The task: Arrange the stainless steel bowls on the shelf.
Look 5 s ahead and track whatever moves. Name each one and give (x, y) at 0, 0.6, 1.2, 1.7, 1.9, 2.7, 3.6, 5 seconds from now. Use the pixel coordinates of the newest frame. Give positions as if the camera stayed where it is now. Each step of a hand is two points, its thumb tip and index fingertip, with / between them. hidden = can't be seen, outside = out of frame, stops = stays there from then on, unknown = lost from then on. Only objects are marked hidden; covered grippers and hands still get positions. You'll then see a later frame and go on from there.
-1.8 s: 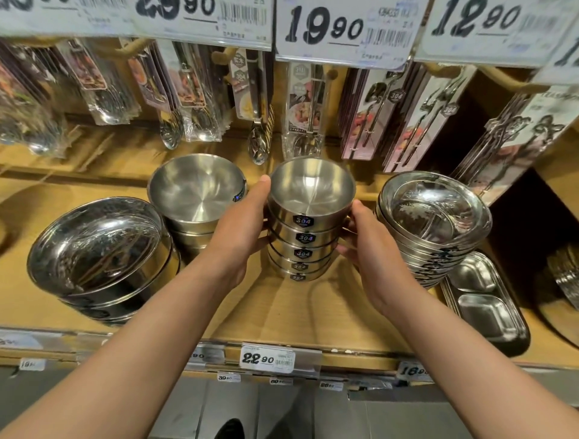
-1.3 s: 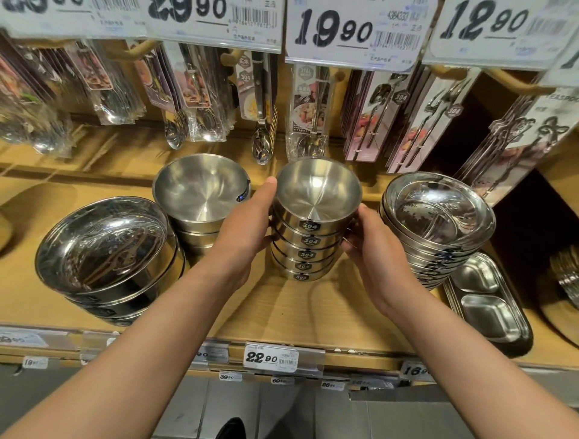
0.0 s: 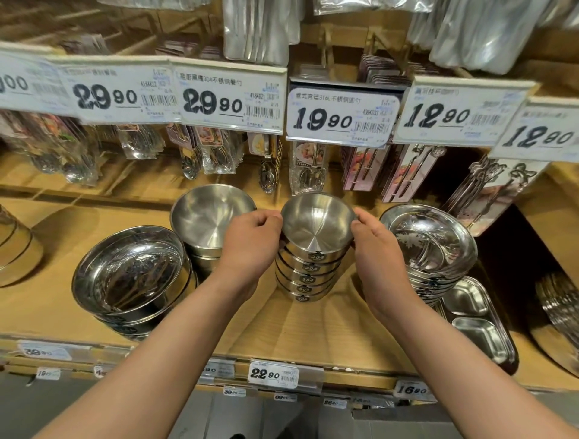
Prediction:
stack of wide polished steel bowls: (135, 280) (135, 280) (135, 280) (135, 280) (135, 280) (135, 280) (156, 284) outside
left hand: (277, 216)/(294, 220) (282, 206)/(306, 220) (276, 203)/(299, 212) (184, 339)/(209, 348) (64, 348)/(91, 359) outside (90, 243)/(136, 265) outside
right hand: (354, 222)/(343, 205) (355, 219)/(334, 217) (356, 221)/(333, 219) (309, 334)/(298, 337) (272, 347)/(260, 349) (85, 294)/(71, 296) (191, 276)/(179, 280) outside

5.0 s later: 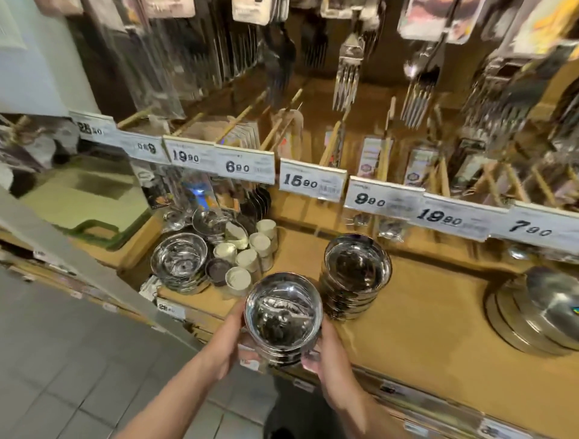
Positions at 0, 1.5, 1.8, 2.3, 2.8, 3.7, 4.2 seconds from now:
stack of wide polished steel bowls: (283, 318) (269, 301) stops
stack of wide brushed steel bowls: (536, 310) (555, 312) (514, 305) (436, 271) stops
tall stack of polished steel bowls: (354, 275) (354, 275) (354, 275) (354, 275) (354, 275) (386, 296) (456, 327)
left hand: (248, 295)/(271, 306) (512, 292)/(517, 299) (476, 292)/(487, 288) (407, 286)/(407, 273) (349, 340)/(329, 317) (386, 361)/(376, 322) (431, 389)/(427, 359)
right hand: (322, 314)/(306, 312) outside/(575, 310) (564, 315)/(528, 301) (467, 280)/(450, 279) (399, 310)/(393, 303) (410, 302)/(397, 293) (478, 332)/(462, 330)

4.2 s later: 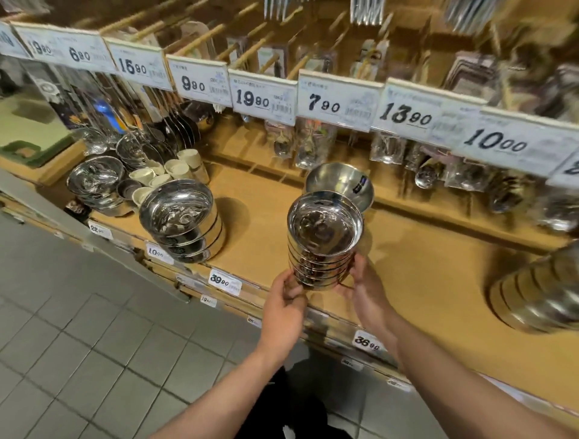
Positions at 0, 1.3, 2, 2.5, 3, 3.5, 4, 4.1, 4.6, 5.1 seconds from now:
stack of wide brushed steel bowls: (340, 186) (340, 186) (340, 186) (340, 186) (340, 186) (334, 198) (310, 205) (310, 205) (304, 222) (305, 242)
tall stack of polished steel bowls: (323, 238) (421, 260) (451, 239) (434, 236) stops
left hand: (301, 297)/(300, 270) (390, 240)/(403, 253) (413, 224)/(436, 235) (401, 224)/(423, 232) (320, 232)/(329, 235) (314, 192)/(317, 192) (286, 205)/(288, 199) (285, 203)/(289, 199) (278, 198)/(292, 202) (274, 213)/(291, 223)
right hand: (344, 243)/(335, 245) (454, 265)/(427, 262) (477, 252)/(460, 243) (464, 245)/(444, 236) (388, 273)/(376, 272) (363, 192)/(353, 192) (365, 212)/(367, 208) (361, 206)/(350, 202) (350, 223)/(332, 220) (339, 236)/(327, 230)

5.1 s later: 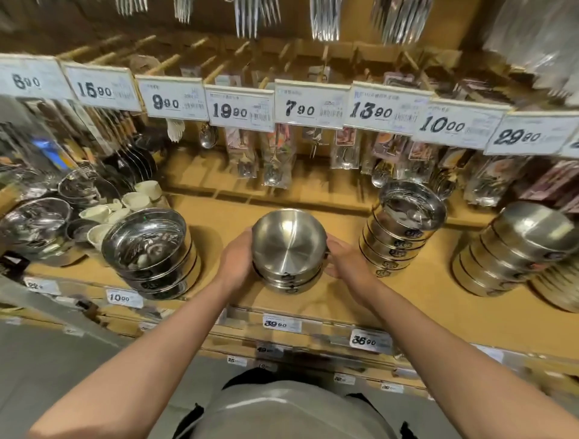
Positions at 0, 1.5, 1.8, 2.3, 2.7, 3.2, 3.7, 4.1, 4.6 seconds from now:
stack of wide brushed steel bowls: (289, 250) (291, 251) (292, 251) (292, 251) (291, 251) (294, 229) (286, 227) stops
left hand: (254, 226)/(271, 235) (248, 238)/(259, 249) (249, 237)/(260, 248) (251, 238)/(266, 251) (249, 238)/(267, 249) (257, 212)/(271, 226) (251, 208)/(267, 223) (236, 243)/(248, 251) (113, 299)/(125, 301)
right hand: (320, 238)/(308, 235) (326, 235)/(313, 240) (328, 236)/(312, 233) (326, 231)/(315, 234) (324, 238)/(315, 237) (327, 220)/(315, 223) (320, 214)/(306, 221) (308, 255)/(305, 263) (231, 267)/(233, 268)

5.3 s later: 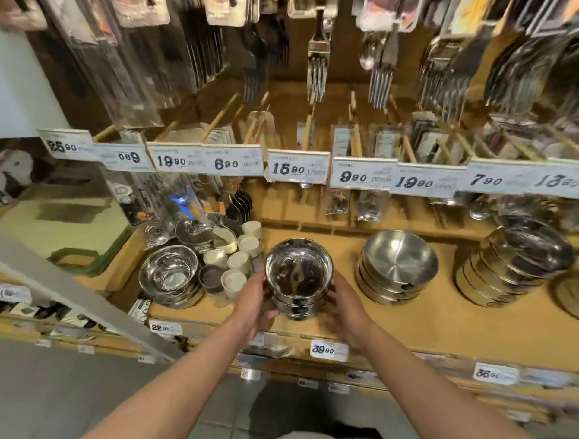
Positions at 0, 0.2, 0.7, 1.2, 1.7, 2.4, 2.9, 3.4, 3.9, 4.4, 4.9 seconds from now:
stack of wide polished steel bowls: (299, 276) (305, 258) (304, 245) (296, 244) (292, 244) (283, 249) stops
stack of wide brushed steel bowls: (397, 265) (397, 265) (397, 265) (397, 265) (397, 265) (397, 265) (397, 265) (383, 258) (375, 256) stops
left hand: (267, 270)/(282, 272) (275, 247)/(291, 251) (275, 237)/(289, 240) (268, 245)/(282, 248) (264, 248)/(279, 247) (277, 279)/(288, 280) (361, 264)/(366, 265) (361, 248)/(376, 254) (346, 251)/(352, 250) (423, 301)/(416, 300) (487, 267)/(487, 271)
right hand: (326, 269)/(311, 276) (332, 254)/(318, 258) (329, 239)/(319, 240) (317, 237)/(307, 238) (314, 239)/(302, 240) (345, 282)/(335, 283) (446, 277)/(433, 271) (417, 246)/(401, 248) (418, 255)/(404, 251) (549, 314)/(529, 305) (547, 266)/(532, 267)

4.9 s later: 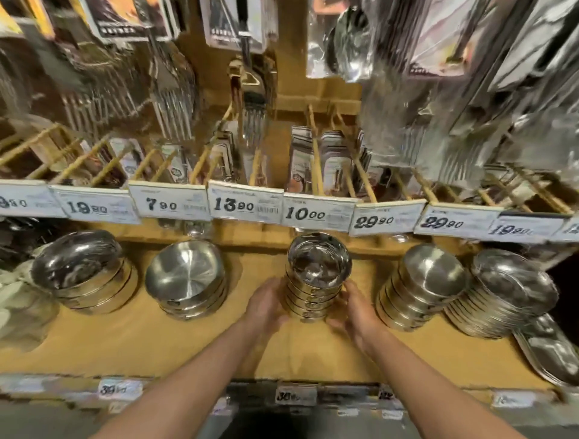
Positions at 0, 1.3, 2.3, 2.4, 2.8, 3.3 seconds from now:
stack of small brushed steel bowls: (422, 285) (422, 285) (388, 282) stops
tall stack of polished steel bowls: (316, 274) (299, 273) stops
left hand: (286, 284)/(295, 286) (340, 331)/(342, 331) (368, 286)/(383, 290) (367, 287)/(381, 290) (366, 288)/(382, 291) (369, 292)/(384, 294)
right hand: (344, 279)/(330, 281) (440, 354)/(426, 353) (418, 287)/(405, 289) (418, 287)/(404, 288) (421, 290)/(406, 289) (421, 295)/(403, 293)

